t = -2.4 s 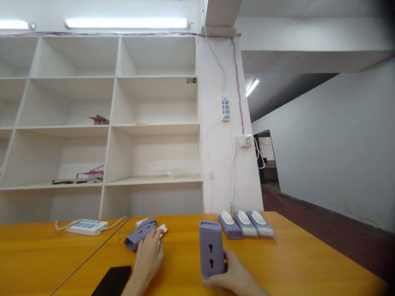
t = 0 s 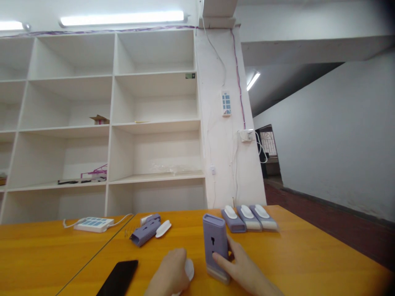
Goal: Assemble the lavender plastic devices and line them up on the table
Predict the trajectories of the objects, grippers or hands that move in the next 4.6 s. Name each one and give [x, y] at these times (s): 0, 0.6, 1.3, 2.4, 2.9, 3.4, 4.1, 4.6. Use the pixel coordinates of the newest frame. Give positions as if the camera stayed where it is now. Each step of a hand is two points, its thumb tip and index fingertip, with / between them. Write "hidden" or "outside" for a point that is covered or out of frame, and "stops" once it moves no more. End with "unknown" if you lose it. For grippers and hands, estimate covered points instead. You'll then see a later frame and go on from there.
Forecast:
white oval brush: [188, 271] [190, 267] [203, 249] [206, 247] [208, 247] [207, 246] [206, 247] [206, 251]
left hand: [184, 285]/[187, 265] [191, 272]/[196, 244] [209, 257]/[205, 241] [210, 251]/[206, 236] stops
right hand: [216, 254]/[214, 236] [217, 256]/[214, 236] [211, 266]/[206, 247] [217, 277]/[207, 243] [216, 277]/[207, 246] [215, 274]/[207, 245] [213, 278]/[207, 252] [212, 278]/[205, 245]

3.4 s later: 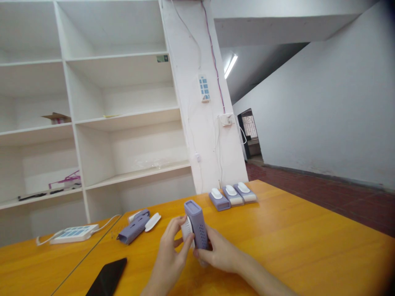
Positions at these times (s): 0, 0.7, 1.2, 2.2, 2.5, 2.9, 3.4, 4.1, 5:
lavender plastic device body: [197, 224] [197, 225] [198, 225] [196, 226] [196, 227] [196, 226] [197, 225] [208, 227] [208, 213]
white oval brush: [188, 231] [187, 232] [188, 235] [189, 240] [190, 241] [190, 241] [194, 225] [207, 219] [207, 208]
left hand: [192, 234]/[190, 220] [191, 235]/[189, 219] [192, 236]/[190, 220] [186, 222]/[194, 223] [186, 223]/[193, 226] [188, 223]/[193, 223] [199, 238]/[188, 220] [203, 252]/[202, 234] [193, 249]/[199, 236]
right hand: [199, 254]/[190, 229] [198, 257]/[191, 235] [196, 258]/[189, 229] [194, 260]/[188, 230] [194, 260]/[188, 232] [194, 259]/[188, 233] [197, 236]/[194, 224] [206, 228]/[209, 212] [210, 231]/[200, 222]

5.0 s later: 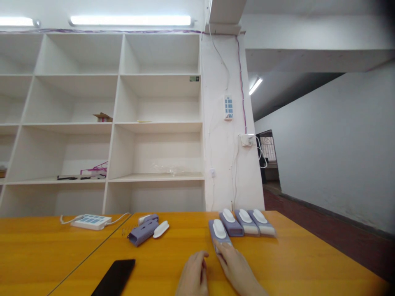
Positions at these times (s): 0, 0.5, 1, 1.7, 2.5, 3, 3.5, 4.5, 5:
lavender plastic device body: [220, 234] [216, 223] stops
white oval brush: [219, 229] [215, 217] stops
lavender plastic device body: [143, 232] [143, 232] [143, 232] [144, 227] [197, 250] [193, 251] [192, 249] [210, 282] [210, 282]
white oval brush: [161, 229] [161, 229] [161, 229] [164, 227] [218, 245] stops
white lint roller: [144, 219] [144, 219] [144, 219] [144, 219] [144, 219] [144, 219] [151, 225] [172, 242] [171, 248]
small hollow lavender piece: hidden hidden hidden hidden [152, 219] [152, 219] [156, 221] [165, 224] [165, 224]
left hand: [203, 270]/[210, 257] [200, 278]/[209, 260] [194, 261]/[196, 247] [163, 233]/[159, 221] [204, 266]/[201, 240] [142, 227]/[144, 224] unknown
right hand: [222, 255]/[212, 242] [219, 240]/[214, 224] [220, 259]/[213, 253] [222, 261]/[217, 262] [225, 269]/[213, 248] [214, 271]/[197, 247] [181, 267]/[179, 243] [209, 280]/[203, 265] outside/[201, 265]

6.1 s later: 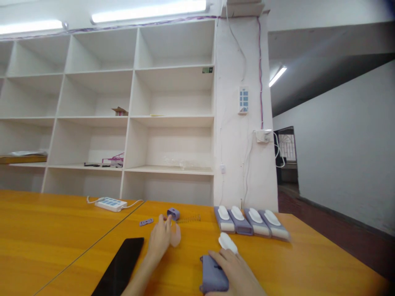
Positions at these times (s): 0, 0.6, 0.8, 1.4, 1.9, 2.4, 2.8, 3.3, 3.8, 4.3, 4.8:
lavender plastic device body: [214, 275] [222, 252] [220, 255] [218, 256] [218, 257] [218, 258] [217, 258] [217, 258] [219, 258] [217, 260] [220, 261]
white lint roller: [169, 227] [204, 243] [202, 241] [203, 245] [207, 247] [207, 248] [206, 248] [206, 249] [209, 250] [208, 252] [209, 253]
left hand: [170, 217]/[170, 220] [208, 228]/[204, 231] [203, 226]/[199, 230] [206, 231]/[205, 235] [208, 232]/[207, 237] [208, 233]/[209, 239] [209, 233]/[209, 241] [209, 234]/[209, 243] [215, 240]/[209, 239] [213, 241]/[207, 249] [213, 244]/[210, 254]
right hand: outside/[209, 256] [217, 259]/[222, 234] [214, 269]/[218, 237] [214, 271]/[217, 240] [214, 270]/[216, 240] [214, 271]/[216, 240] [214, 271]/[215, 241] [214, 272]/[216, 241] [217, 270]/[217, 239] [214, 273]/[216, 245] [217, 276]/[216, 242]

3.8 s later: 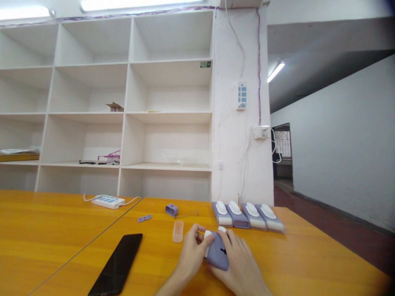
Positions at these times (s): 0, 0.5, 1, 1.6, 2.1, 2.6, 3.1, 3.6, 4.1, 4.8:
lavender plastic device body: [217, 251] [216, 253] [218, 254] [218, 255] [217, 254] [216, 254] [218, 255] [240, 241] [226, 243] [223, 248]
white lint roller: [207, 243] [206, 246] [208, 247] [206, 242] [205, 240] [205, 241] [207, 241] [243, 212] [214, 232] [211, 240]
clear plastic cap: [178, 232] [178, 232] [178, 232] [178, 232] [178, 232] [178, 232] [178, 232] [181, 230] [182, 228] [201, 237]
left hand: [213, 234]/[207, 233] [211, 235]/[206, 243] [212, 238]/[208, 248] [208, 237]/[209, 243] [206, 239]/[209, 244] [206, 239]/[208, 244] [207, 236]/[208, 241] [192, 221]/[192, 219] [180, 233]/[178, 220] [202, 224]/[201, 225]
right hand: [215, 263]/[216, 233] [213, 266]/[215, 238] [216, 268]/[215, 236] [217, 269]/[214, 236] [219, 270]/[212, 235] [218, 271]/[211, 235] [218, 270]/[213, 235] [248, 221]/[230, 225] [219, 253]/[220, 224] [220, 265]/[218, 227]

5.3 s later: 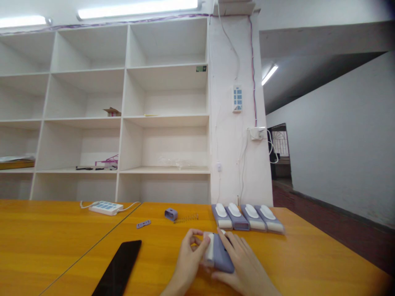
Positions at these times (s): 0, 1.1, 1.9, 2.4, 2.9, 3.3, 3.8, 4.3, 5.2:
lavender plastic device body: [222, 253] [221, 256] [221, 259] [223, 249] [244, 246] [233, 263] [230, 272] [225, 269] [225, 269]
white lint roller: [210, 247] [209, 249] [210, 252] [212, 240] [252, 225] [239, 237] [243, 246] [247, 257] [247, 257]
clear plastic cap: [207, 249] [208, 251] [210, 254] [212, 242] [254, 226] [240, 238] [244, 248] [248, 258] [248, 258]
small flat lavender plate: [143, 224] [143, 224] [143, 224] [143, 224] [143, 224] [143, 225] [167, 230] [205, 238] [202, 243]
thin metal spring: [187, 218] [187, 218] [187, 218] [187, 218] [187, 218] [187, 218] [187, 218] [191, 216] [186, 241]
left hand: [209, 236]/[205, 237] [210, 239]/[204, 245] [213, 244]/[206, 254] [204, 229]/[211, 242] [156, 233]/[157, 222] [161, 228]/[153, 221] [195, 240]/[195, 239] [183, 223]/[188, 213] [182, 252]/[184, 246]
right hand: [219, 277]/[217, 232] [217, 272]/[215, 235] [214, 276]/[215, 238] [218, 259]/[218, 228] [248, 222]/[246, 221] [234, 233]/[234, 233] [237, 240]/[236, 241] [212, 253]/[206, 254] [209, 250]/[206, 245]

